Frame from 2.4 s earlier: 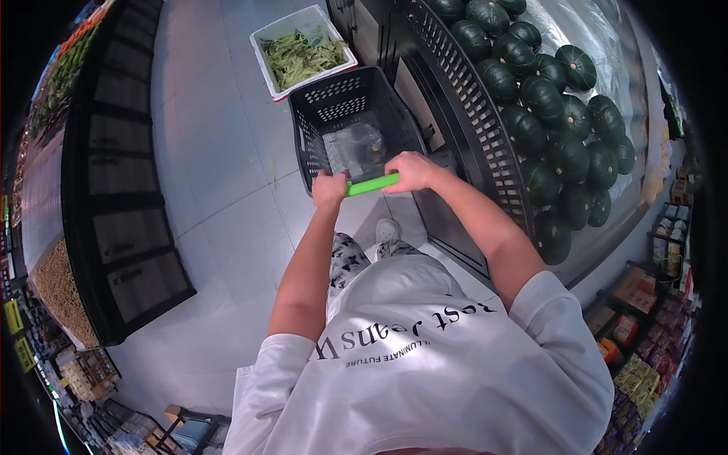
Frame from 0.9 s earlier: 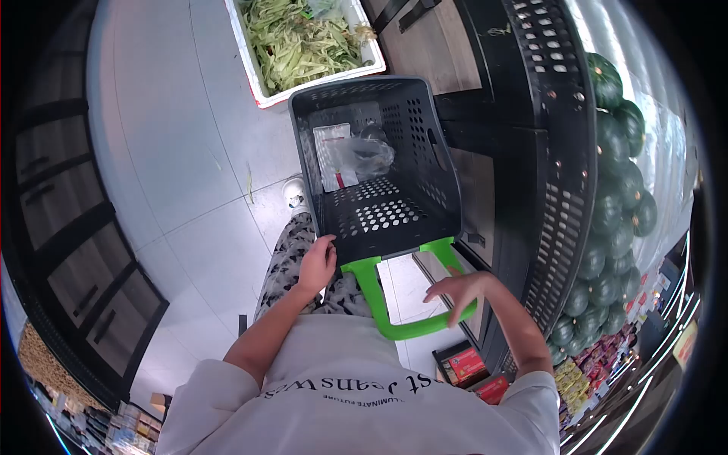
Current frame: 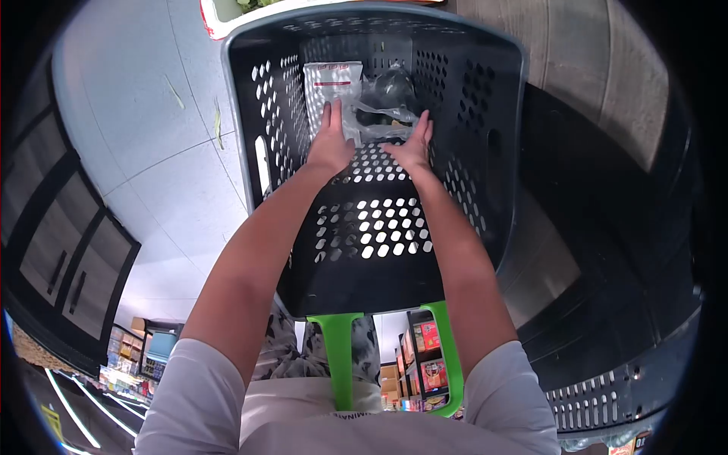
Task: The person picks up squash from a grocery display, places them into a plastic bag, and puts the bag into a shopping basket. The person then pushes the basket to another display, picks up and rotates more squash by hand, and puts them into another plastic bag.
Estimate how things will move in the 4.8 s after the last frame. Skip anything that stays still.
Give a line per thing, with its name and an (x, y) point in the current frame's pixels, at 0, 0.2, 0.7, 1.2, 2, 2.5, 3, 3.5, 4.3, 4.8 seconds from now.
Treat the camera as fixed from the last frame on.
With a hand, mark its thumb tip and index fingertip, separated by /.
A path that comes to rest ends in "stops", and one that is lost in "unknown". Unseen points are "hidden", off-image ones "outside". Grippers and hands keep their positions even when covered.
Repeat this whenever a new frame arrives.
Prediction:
clear plastic bag of squash: (387, 102) (384, 105) (381, 114) (379, 145) outside outside outside outside outside outside
left hand: (350, 141)/(333, 98) (350, 133)/(344, 95) (350, 142)/(352, 105) (380, 218)/(365, 221) unknown
right hand: (382, 144)/(427, 111) (389, 140)/(402, 121) (403, 156)/(402, 157) (430, 195)/(428, 197) outside outside outside outside outside outside

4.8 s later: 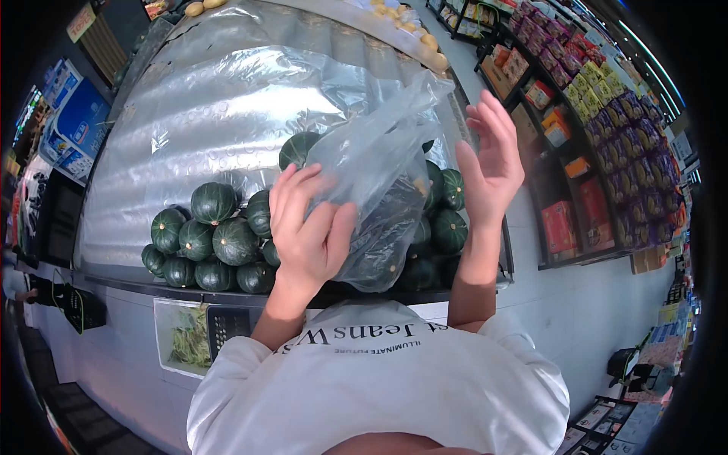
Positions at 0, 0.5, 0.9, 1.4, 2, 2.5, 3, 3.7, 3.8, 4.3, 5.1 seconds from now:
clear plastic bag of squash: (378, 193) (357, 211) (356, 219) (345, 232) (343, 230) (341, 231) (344, 236) (349, 245) (347, 244) (336, 256) (336, 256)
green squash with small tan warts: hidden hidden (356, 192) (337, 186) (341, 185) (330, 180) (332, 183) (326, 166) (319, 166) (303, 155) (318, 166)
left hand: (353, 204)/(339, 210) (295, 184)/(280, 185) (356, 198)/(352, 167) (337, 211)/(314, 152) (337, 208)/(318, 158) (324, 200)/(315, 157) (306, 202)/(309, 157) (327, 205)/(317, 150) (324, 202)/(312, 148) (296, 175)/(307, 158) (324, 195)/(295, 147)
right hand: (463, 139)/(479, 104) (388, 260)/(389, 244) (359, 248)/(372, 245) (357, 208)/(347, 153) (358, 217)/(353, 176) (346, 203)/(330, 149) (333, 206)/(330, 149) (336, 191)/(337, 132) (328, 197)/(323, 132) (325, 198)/(321, 122) (339, 198)/(340, 126)

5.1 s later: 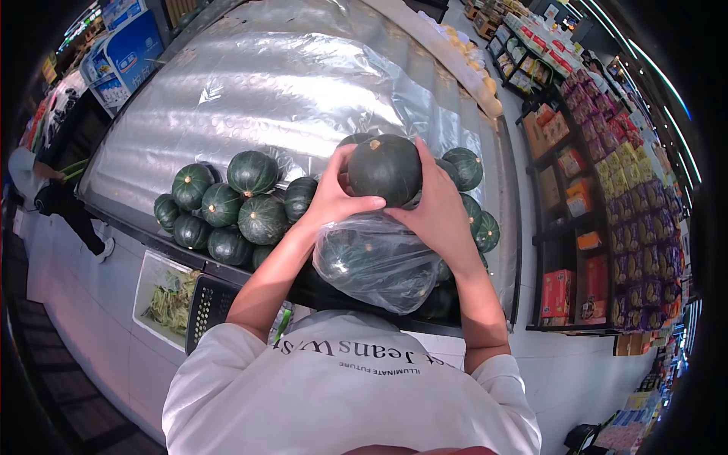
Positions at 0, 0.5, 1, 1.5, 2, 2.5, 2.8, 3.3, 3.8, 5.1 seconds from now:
green squash with small tan warts: (384, 171) (380, 168) (379, 176) (301, 145) (295, 135) (326, 131) (336, 138) (343, 140) (324, 154) (350, 123)
left hand: (382, 201)/(364, 145) (383, 211)/(356, 138) (373, 187)/(361, 150) (264, 153)/(304, 131) (256, 152)/(300, 127) (279, 150)/(331, 121) (281, 149)/(334, 121) (320, 165)/(322, 127) (270, 175)/(274, 131) (306, 142)/(322, 121)
right hand: (394, 208)/(420, 140) (395, 201)/(417, 133) (382, 213)/(415, 142) (305, 177)/(310, 107) (305, 181)/(316, 99) (326, 176)/(359, 87) (335, 166)/(370, 87) (337, 172)/(390, 88) (335, 201)/(354, 112) (347, 138)/(388, 88)

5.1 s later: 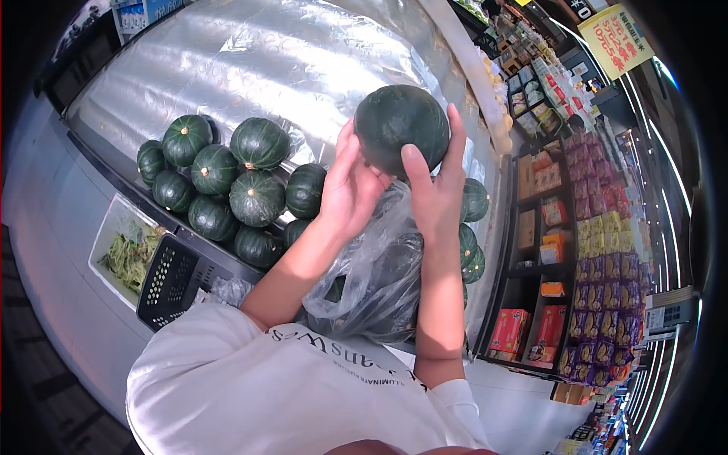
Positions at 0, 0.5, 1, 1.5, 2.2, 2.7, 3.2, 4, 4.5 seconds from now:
green squash with small tan warts: (402, 130) (396, 140) (395, 139) (395, 143) (395, 145) (394, 145) (389, 146) (335, 127) (331, 127)
left hand: (347, 133)/(364, 114) (345, 133)/(396, 134) (345, 137)/(394, 130) (344, 136)/(399, 137) (355, 149)/(384, 136) (354, 147)/(376, 134) (365, 144)/(362, 134) (330, 118)/(310, 107) (334, 134)/(316, 106)
right hand: (400, 147)/(452, 109) (422, 148)/(437, 113) (406, 156)/(446, 111) (409, 160)/(443, 112) (413, 152)/(441, 109) (412, 150)/(440, 109) (406, 129)/(431, 114) (348, 142)/(373, 122) (356, 143)/(381, 122)

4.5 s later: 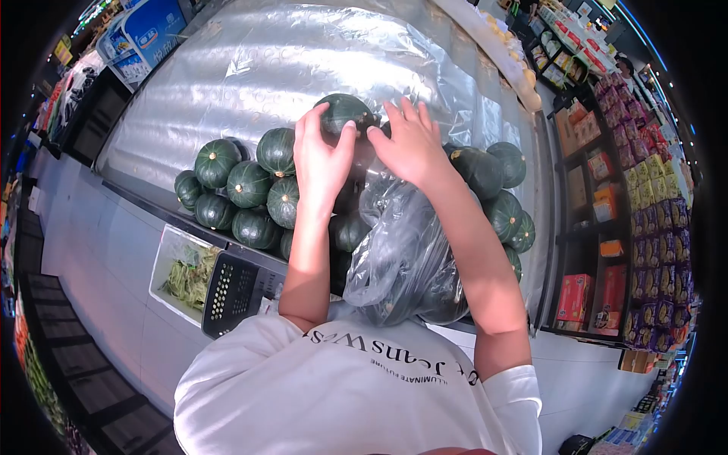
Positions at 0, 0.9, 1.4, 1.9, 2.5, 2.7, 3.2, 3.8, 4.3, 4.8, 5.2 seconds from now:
clear plastic bag of squash: (404, 253) (420, 256) (426, 255) (420, 260) (423, 258) (423, 260) (424, 266) (426, 271) (425, 276) stops
left hand: (346, 126)/(323, 105) (446, 254)/(454, 231) (454, 252)/(468, 219) (461, 246)/(472, 204) (454, 250)/(469, 201) (461, 262)/(471, 199) (466, 268)/(481, 207) (459, 256)/(477, 204) (459, 260)/(479, 203) (458, 261)/(486, 209) (461, 263)/(489, 212)
right hand: (371, 130)/(392, 104) (457, 122)/(455, 114) (463, 215)/(468, 195) (426, 234)/(453, 183) (474, 246)/(471, 219) (488, 244)/(489, 236) (507, 247)/(504, 248) (481, 238)/(501, 236) (490, 256)/(495, 256) (489, 265)/(494, 253) (482, 263)/(494, 237)

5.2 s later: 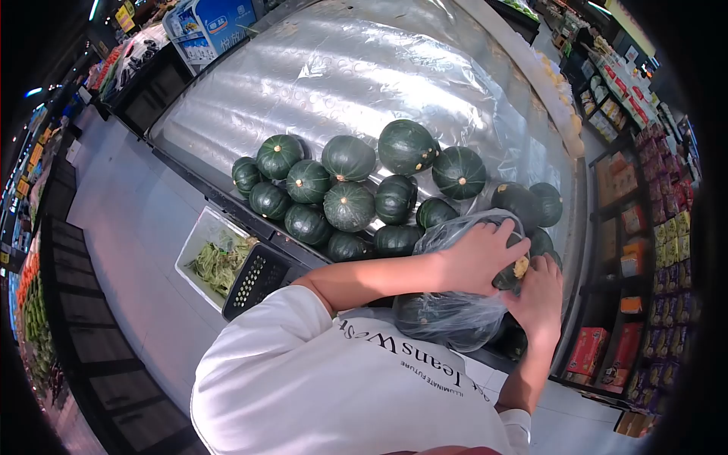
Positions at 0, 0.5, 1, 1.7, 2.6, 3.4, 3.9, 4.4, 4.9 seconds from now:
green squash with yellow patch: (505, 262) (489, 232) (458, 208) (458, 212) (456, 207) (465, 213) (471, 206) stops
left hand: (493, 287)/(524, 243) (488, 253)/(490, 195) (474, 241)/(436, 178) (471, 245)/(433, 177) (411, 177)/(447, 179) (432, 181)/(461, 190) (444, 175)/(473, 196) (444, 175)/(478, 216) (435, 176)/(472, 207)
right hand: (511, 291)/(525, 269) (498, 274)/(510, 247) (493, 227)/(494, 194) (478, 241)/(488, 210) (461, 244)/(497, 205) (477, 239)/(515, 198) (499, 226)/(499, 207) (510, 225)/(496, 203) (500, 231)/(496, 205)

